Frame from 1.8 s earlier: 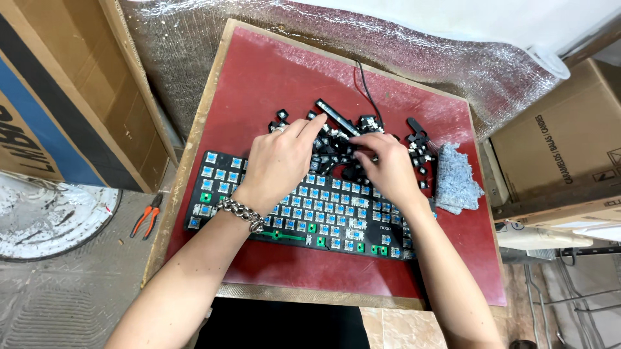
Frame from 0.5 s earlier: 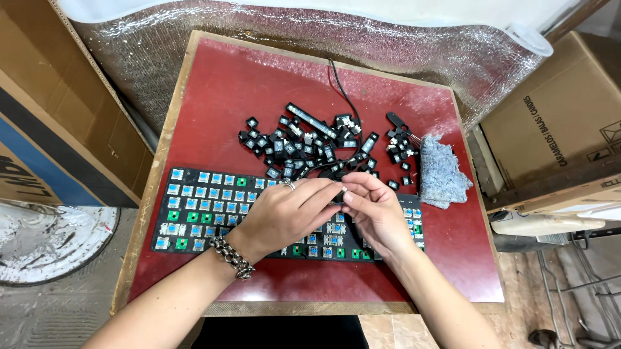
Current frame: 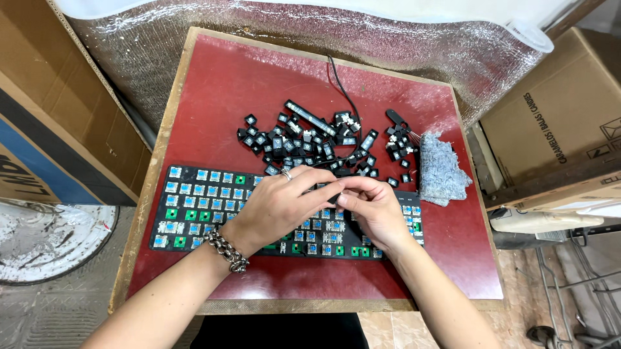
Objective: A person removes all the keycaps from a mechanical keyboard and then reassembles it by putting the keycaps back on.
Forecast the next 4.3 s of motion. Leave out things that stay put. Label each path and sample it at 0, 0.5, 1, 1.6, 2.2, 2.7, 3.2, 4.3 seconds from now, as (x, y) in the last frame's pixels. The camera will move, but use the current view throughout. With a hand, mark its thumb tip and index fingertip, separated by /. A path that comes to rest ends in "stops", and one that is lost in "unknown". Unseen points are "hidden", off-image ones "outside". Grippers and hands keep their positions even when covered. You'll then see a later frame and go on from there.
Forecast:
black keycap: (334, 198) (332, 190) (318, 171) (285, 140) hidden hidden hidden hidden
blue keyboard switch: hidden hidden (341, 185) (352, 179) (280, 230) stops
left hand: (332, 197)/(340, 186) (330, 193)/(335, 180) (318, 174)/(323, 160) (285, 146)/(285, 130) (284, 148)/(281, 133) (285, 149)/(281, 134) (286, 150)/(283, 136) (262, 155)/(274, 137)
right hand: (338, 198)/(336, 184) (335, 192)/(329, 180) (348, 188)/(342, 177) (353, 184)/(349, 170) (278, 232)/(271, 227) (277, 235)/(275, 232) (279, 230)/(280, 229) (301, 209)/(299, 207)

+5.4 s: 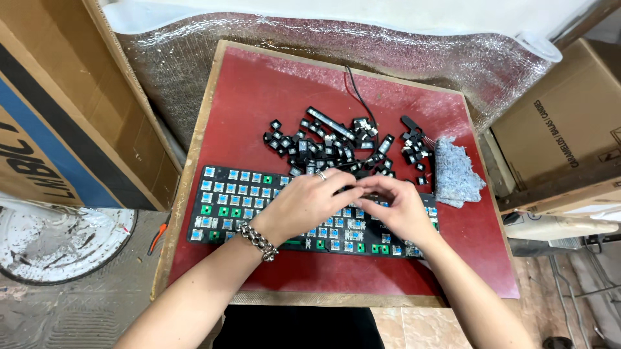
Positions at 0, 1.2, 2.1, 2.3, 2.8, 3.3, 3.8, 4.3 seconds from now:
wide black keycap: hidden (360, 210) (304, 138) (282, 121) (238, 96) (242, 95) (248, 99) (254, 102)
blue keyboard switch: hidden hidden (385, 196) (382, 197) (327, 194) (269, 176) (266, 178) (266, 181)
left hand: (345, 193)/(355, 193) (362, 210)/(365, 201) (312, 142)/(310, 119) (293, 126)/(284, 104) (253, 101)/(236, 82) (256, 103)/(240, 83) (263, 108)/(247, 87) (267, 110)/(253, 90)
right hand: (358, 206)/(354, 186) (363, 215)/(361, 206) (388, 204)/(384, 186) (384, 205)/(381, 189) (327, 200)/(322, 191) (268, 180)/(268, 172) (267, 181)/(268, 172) (268, 183)/(266, 178)

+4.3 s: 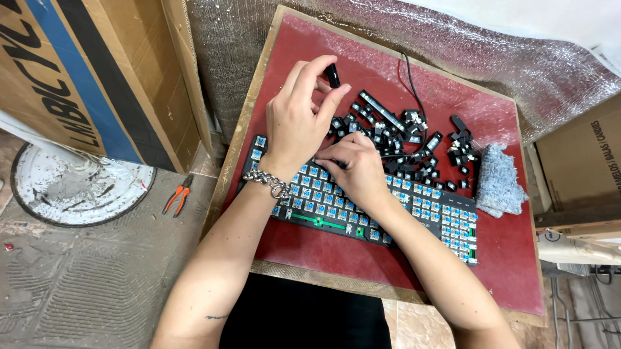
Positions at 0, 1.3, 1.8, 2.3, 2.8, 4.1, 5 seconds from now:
wide black keycap: (332, 76) (329, 135) hidden hidden hidden hidden hidden
blue keyboard switch: (315, 160) hidden hidden hidden hidden (353, 156) hidden
black keycap: hidden hidden hidden hidden hidden (409, 202) (388, 140)
left hand: (344, 86)/(334, 63) (329, 152)/(331, 130) (390, 171)/(382, 170) (396, 176)/(389, 171) (396, 171)/(388, 166) (408, 199)/(410, 192) (391, 146)/(397, 126)
right hand: (316, 162)/(316, 157) (423, 175)/(419, 171) (462, 161)/(465, 154) (453, 153)/(452, 139) (416, 143)/(414, 130) (404, 210)/(403, 190) (430, 194)/(434, 181)

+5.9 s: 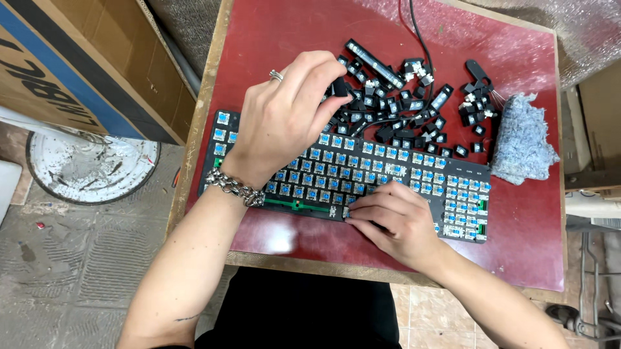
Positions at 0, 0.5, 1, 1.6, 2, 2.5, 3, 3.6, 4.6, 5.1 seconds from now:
black keycap: (339, 87) (338, 90) (337, 90) (339, 91) (339, 91) (342, 94) (347, 96) (336, 107) hidden hidden
left hand: (348, 92)/(340, 70) (348, 93)/(337, 74) (349, 94)/(338, 75) (349, 94)/(339, 76) (347, 93)/(338, 76) (349, 97)/(342, 79) (353, 99)/(347, 83) (336, 116)/(337, 98) (365, 117)/(362, 119) (369, 122)/(364, 122)
right hand: (346, 221)/(350, 215) (346, 223)/(346, 216) (346, 224)/(345, 212) (348, 224)/(343, 215) (348, 222)/(344, 213) (345, 221)/(342, 212) (346, 216)/(344, 213) (458, 143)/(463, 141) (440, 83)/(428, 67) (426, 91)/(425, 78)

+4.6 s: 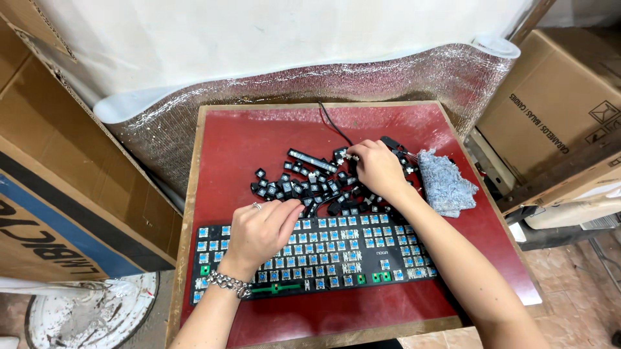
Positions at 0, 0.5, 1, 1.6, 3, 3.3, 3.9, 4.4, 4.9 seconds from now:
black keycap: hidden hidden (340, 230) (338, 251) (267, 197) (263, 188) (264, 187) hidden hidden
blue keyboard switch: hidden hidden (349, 231) (342, 252) (361, 235) (322, 263) (278, 282) stops
left hand: (300, 205)/(300, 207) (304, 208)/(302, 209) (329, 248)/(337, 234) (336, 252)/(337, 248) (270, 197)/(266, 185) (264, 187)/(260, 178) (261, 182)/(256, 184) (265, 184)/(258, 186) (275, 188)/(268, 183)
right hand: (363, 162)/(351, 154) (358, 169)/(354, 161) (352, 240)/(344, 225) (340, 264)/(334, 248) (360, 245)/(355, 229) (315, 277)/(309, 264) (267, 295)/(262, 290) stops

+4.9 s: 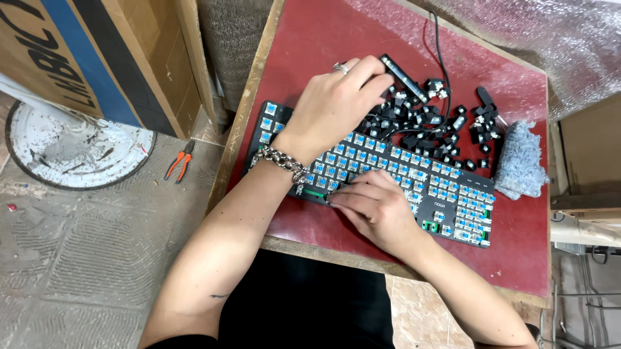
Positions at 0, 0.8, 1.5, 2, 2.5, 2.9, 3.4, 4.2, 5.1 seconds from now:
black keycap: hidden hidden hidden (429, 172) (418, 185) (424, 184) (396, 110) hidden hidden
blue keyboard switch: hidden hidden hidden (436, 171) (425, 181) (432, 182) (438, 172) (460, 158) (450, 162)
left hand: (379, 93)/(379, 82) (395, 108)/(391, 91) (400, 111)/(396, 94) (434, 190)/(449, 172) (424, 183)/(435, 180) (434, 182)/(445, 178) (393, 117)/(399, 101) (422, 231)/(436, 236) (443, 199)/(451, 189)
right hand: (332, 205)/(329, 200) (434, 105)/(428, 99) (403, 113)/(402, 103) (422, 178)/(421, 159) (409, 190)/(411, 172) (415, 189)/(417, 175) (440, 180)/(440, 158) (465, 164)/(462, 149) (450, 169)/(449, 153)

